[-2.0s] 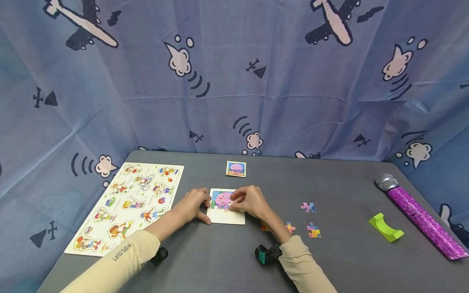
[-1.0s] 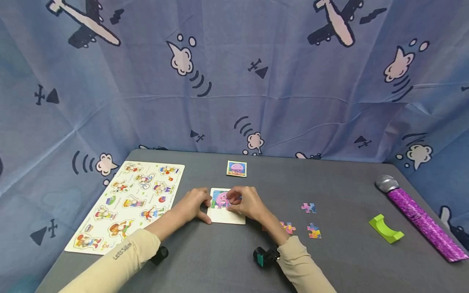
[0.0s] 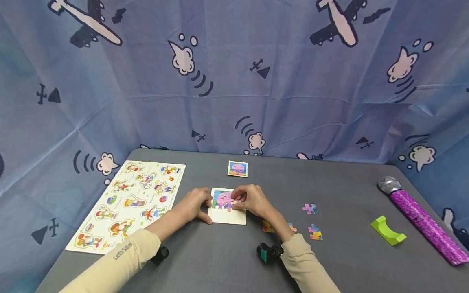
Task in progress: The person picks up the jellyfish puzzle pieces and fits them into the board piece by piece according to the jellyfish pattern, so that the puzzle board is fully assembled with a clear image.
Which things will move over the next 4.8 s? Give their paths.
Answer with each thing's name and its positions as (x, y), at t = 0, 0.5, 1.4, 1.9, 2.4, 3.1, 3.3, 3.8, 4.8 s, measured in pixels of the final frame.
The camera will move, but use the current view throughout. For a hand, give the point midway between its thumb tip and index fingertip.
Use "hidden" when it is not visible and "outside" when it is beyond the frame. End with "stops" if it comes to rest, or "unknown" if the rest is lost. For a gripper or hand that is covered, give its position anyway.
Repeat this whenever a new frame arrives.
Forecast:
blue and pink puzzle piece: (311, 208) (311, 208) (311, 208) (311, 208) (311, 208) (311, 208) (311, 208) (310, 208) (277, 203)
right hand: (240, 202) (238, 203) (236, 204) (237, 203) (235, 203) (268, 195) (294, 196) (322, 207) (290, 203)

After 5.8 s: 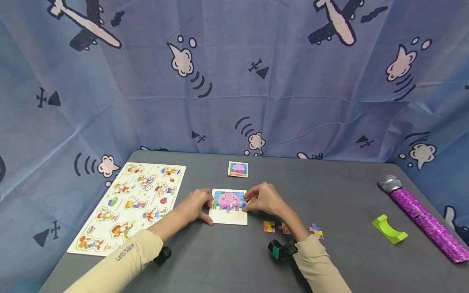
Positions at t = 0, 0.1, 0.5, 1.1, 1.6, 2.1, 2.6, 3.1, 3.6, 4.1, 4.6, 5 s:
yellow corner puzzle piece: (269, 226) (269, 226) (269, 226) (269, 226) (269, 226) (269, 226) (269, 226) (269, 226) (268, 218) (260, 215) (248, 214) (232, 213)
right hand: (253, 205) (252, 204) (249, 205) (248, 204) (246, 203) (250, 199) (277, 211) (279, 225) (280, 218) (273, 213) (261, 213) (245, 211)

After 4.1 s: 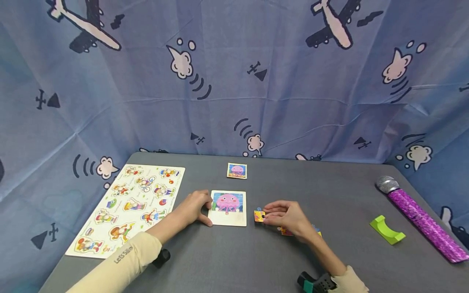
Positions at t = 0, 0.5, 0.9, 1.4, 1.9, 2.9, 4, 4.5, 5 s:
yellow corner puzzle piece: (259, 216) (247, 215) (232, 214) (221, 214) (216, 216) stops
orange and pink puzzle piece: (286, 232) (286, 232) (286, 232) (286, 232) (286, 232) (286, 232) (288, 230) (283, 231) (274, 230)
right hand: (272, 214) (260, 214) (244, 212) (233, 212) (228, 214) (228, 211) (296, 227) (294, 228) (285, 226)

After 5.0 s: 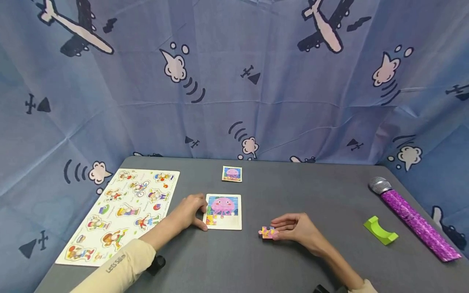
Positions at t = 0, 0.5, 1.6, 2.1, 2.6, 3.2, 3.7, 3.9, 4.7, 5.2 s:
orange and pink puzzle piece: (268, 233) (256, 227) (224, 219) stops
right hand: (280, 229) (268, 223) (236, 215) (232, 217) stops

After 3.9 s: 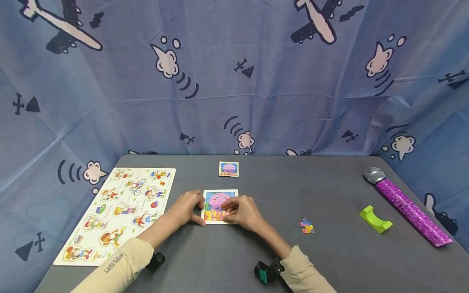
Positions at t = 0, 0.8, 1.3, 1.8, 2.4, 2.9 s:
right hand: (230, 213) (230, 213) (229, 212) (239, 207) (288, 207) (316, 222)

